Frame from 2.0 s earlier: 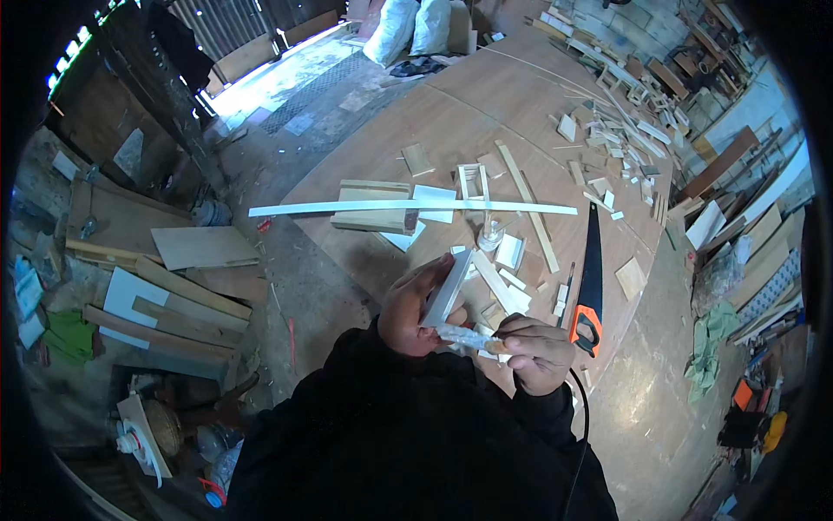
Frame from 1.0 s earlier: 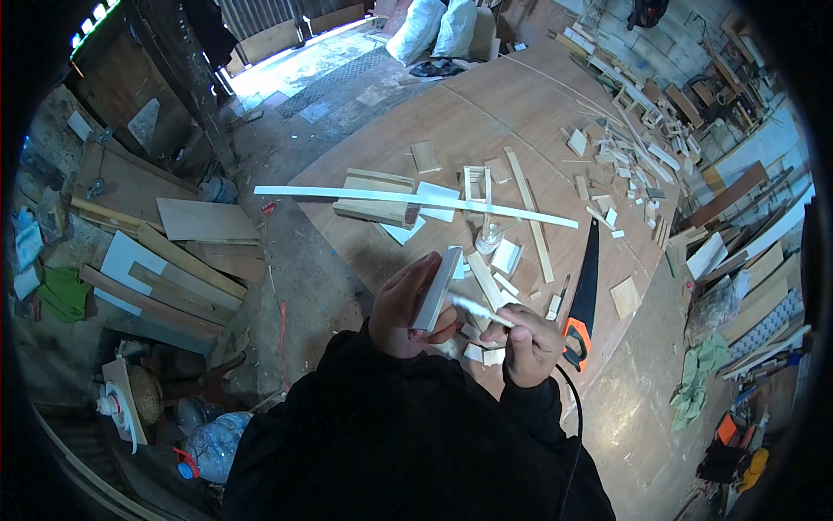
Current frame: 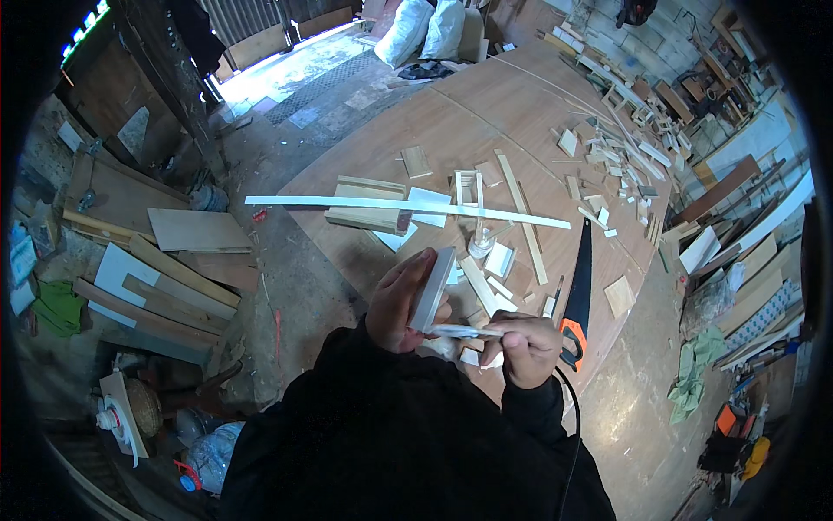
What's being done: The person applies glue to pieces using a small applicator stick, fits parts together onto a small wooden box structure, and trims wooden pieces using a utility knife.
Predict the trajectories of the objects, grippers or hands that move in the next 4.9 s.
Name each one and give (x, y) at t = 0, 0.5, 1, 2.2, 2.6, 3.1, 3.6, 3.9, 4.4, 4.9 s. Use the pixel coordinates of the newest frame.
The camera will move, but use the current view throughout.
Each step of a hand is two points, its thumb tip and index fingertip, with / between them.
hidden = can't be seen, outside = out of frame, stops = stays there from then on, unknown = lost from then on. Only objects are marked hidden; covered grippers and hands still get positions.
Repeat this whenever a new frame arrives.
small white-faced wooden panel: (431, 290) (431, 295) (433, 301) (427, 301) (425, 303) (424, 304) (425, 306) (434, 311) (431, 310) (428, 307)
glue-coated applicator stick: (467, 332) (467, 322) (453, 329) (476, 295) (485, 280) (480, 297) (479, 307) (486, 286) (456, 317) (484, 281)
left hand: (423, 255)/(435, 283) (424, 268)/(448, 280) (426, 278)/(446, 285) (416, 260)/(434, 287) (419, 260)/(431, 289) (417, 265)/(435, 289) (422, 265)/(434, 292) (427, 268)/(448, 284) (418, 266)/(438, 278) (419, 260)/(435, 291)
right hand: (510, 330)/(487, 321) (509, 321)/(485, 318) (501, 325)/(477, 327) (506, 305)/(485, 296) (510, 293)/(494, 282) (522, 308)/(499, 299) (535, 307)/(499, 301) (521, 285)/(490, 289) (495, 319)/(478, 306) (517, 296)/(503, 283)

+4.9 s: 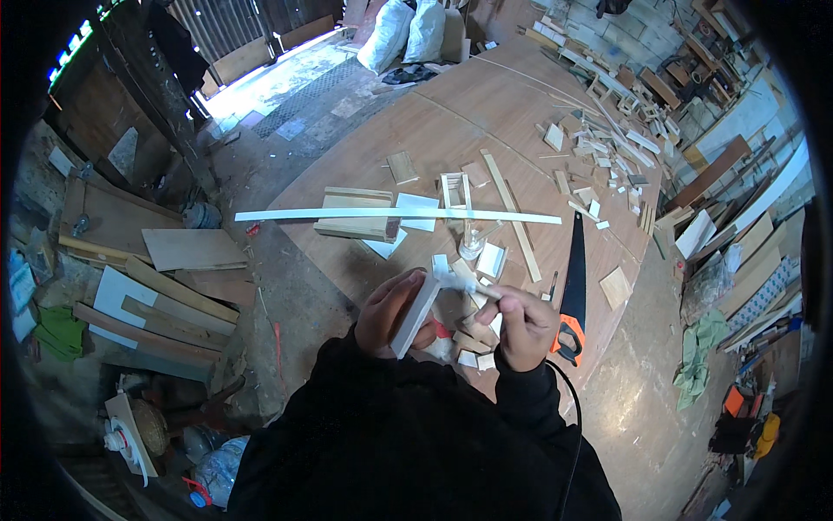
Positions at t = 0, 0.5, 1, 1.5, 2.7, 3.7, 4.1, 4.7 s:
small white-faced wooden panel: (415, 315) (418, 317) (413, 310) (420, 305) (414, 298) (345, 250) (341, 244) (424, 283)
glue-coated applicator stick: (470, 285) (473, 280) (455, 326) (449, 323) (483, 285) (493, 246) (487, 245) (482, 242)
left hand: (404, 268)/(420, 299) (404, 273)/(421, 295) (398, 274)/(425, 285) (409, 270)/(426, 298) (402, 275)/(423, 278) (330, 237)/(338, 241) (333, 237)/(334, 244) (416, 288)/(412, 277)
right hand: (503, 299)/(489, 286) (508, 298)/(486, 293) (496, 322)/(475, 316) (488, 318)/(471, 315) (519, 297)/(500, 286) (496, 242)/(499, 244) (483, 242)/(488, 243) (444, 298)/(449, 274)

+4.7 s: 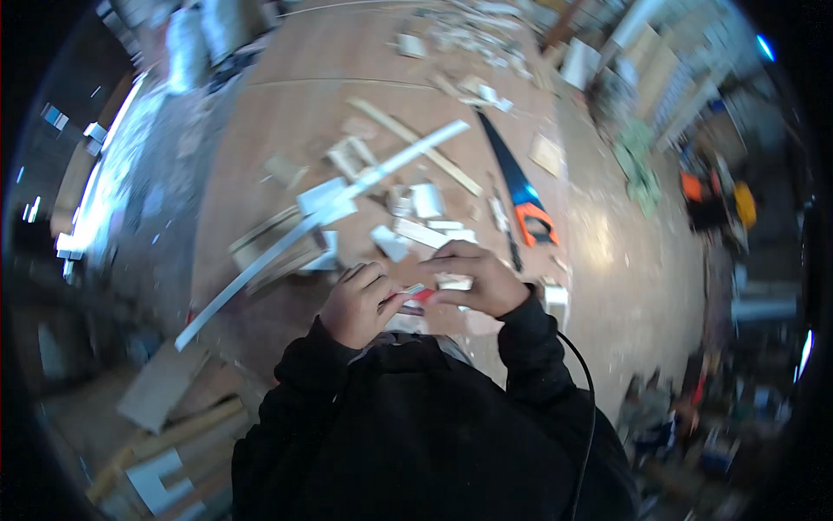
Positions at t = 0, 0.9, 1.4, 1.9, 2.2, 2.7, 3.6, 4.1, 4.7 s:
small white-faced wooden panel: (409, 292) (574, 327) (558, 337) (556, 327) stops
left hand: (404, 301)/(394, 295) (524, 356)/(523, 348) (529, 352)/(533, 343) (527, 349)/(534, 342) (528, 350)/(534, 343) (530, 347)/(532, 343) (531, 347)/(534, 340) (529, 345)/(533, 340) (524, 346)/(530, 338)
right hand: (438, 293)/(428, 268) (583, 330)/(584, 327) (559, 347)/(563, 340) stops

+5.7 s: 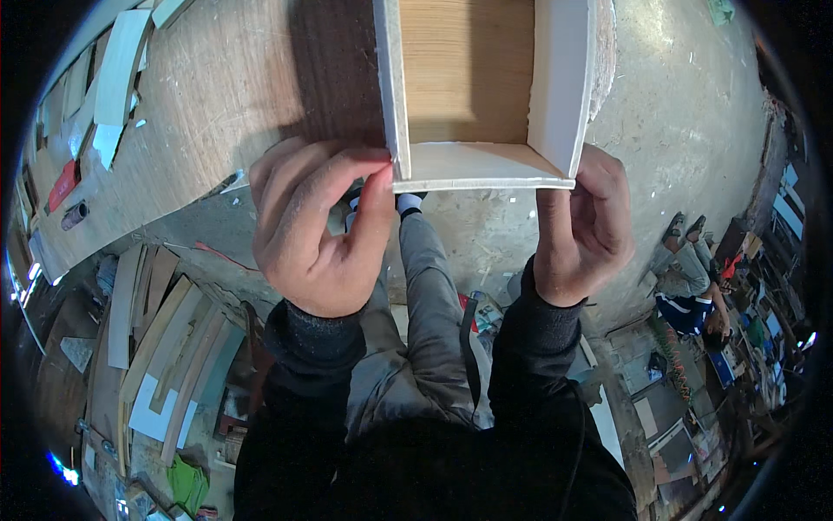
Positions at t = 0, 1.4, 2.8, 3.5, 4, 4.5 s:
left hand: (379, 174)/(371, 156) (377, 166)/(370, 151) (369, 501)/(371, 479) (300, 477)/(308, 427) unknown
right hand: (538, 168)/(556, 151) (538, 165)/(562, 139) (564, 475)/(571, 461) (568, 387)/(576, 345) (517, 218)/(507, 192) (475, 225)/(466, 213)

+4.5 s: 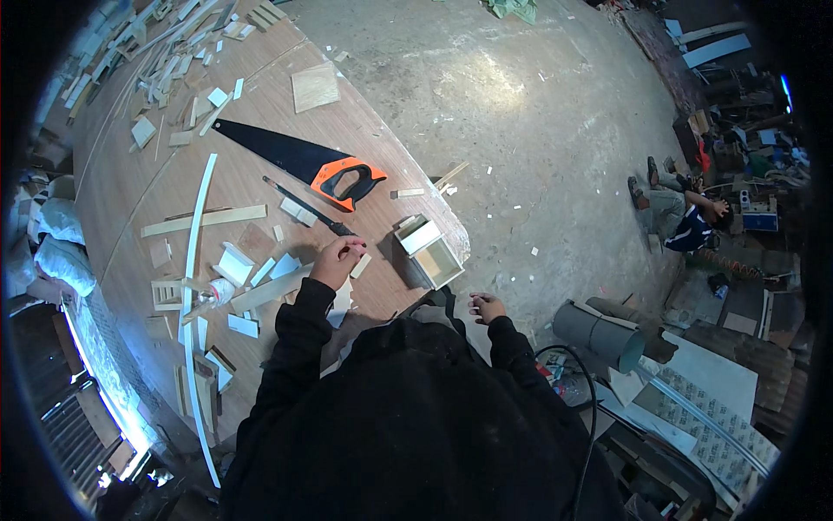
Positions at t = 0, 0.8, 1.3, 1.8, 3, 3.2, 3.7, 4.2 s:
left hand: (361, 247)/(361, 244) (350, 298)/(354, 301) (507, 313)/(505, 300) (656, 388)/(639, 361) (452, 473)/(436, 406) (580, 411)/(550, 344) (647, 412)/(638, 336) (561, 345)/(577, 365)
right hand: (473, 297)/(468, 295) (523, 243)/(518, 235) (521, 283)/(513, 286) (541, 373)/(544, 372) (557, 433)/(480, 394) (603, 389)/(509, 358) (661, 386)/(593, 423) (565, 377)/(531, 361)

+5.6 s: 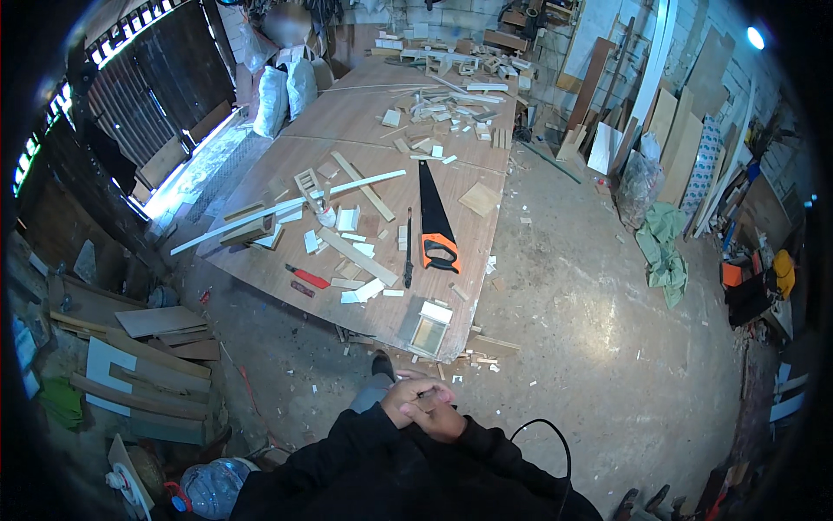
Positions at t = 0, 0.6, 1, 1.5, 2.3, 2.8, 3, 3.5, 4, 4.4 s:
left hand: (446, 397)/(449, 396) (482, 373)/(482, 377) (509, 373)/(504, 384) (601, 387)/(593, 397) (658, 354)/(649, 366) (649, 236)/(645, 248) (627, 218)/(626, 231) (584, 155)/(586, 165) (557, 130)/(555, 134) (470, 120)/(468, 121)
right hand: (400, 410)/(400, 380) (429, 373)/(440, 345) (467, 374)/(476, 356) (570, 388)/(569, 371) (640, 350)/(631, 342) (634, 240)/(624, 233) (613, 233)/(601, 226) (577, 166)/(564, 170) (552, 136)/(538, 138) (525, 107)/(518, 101)

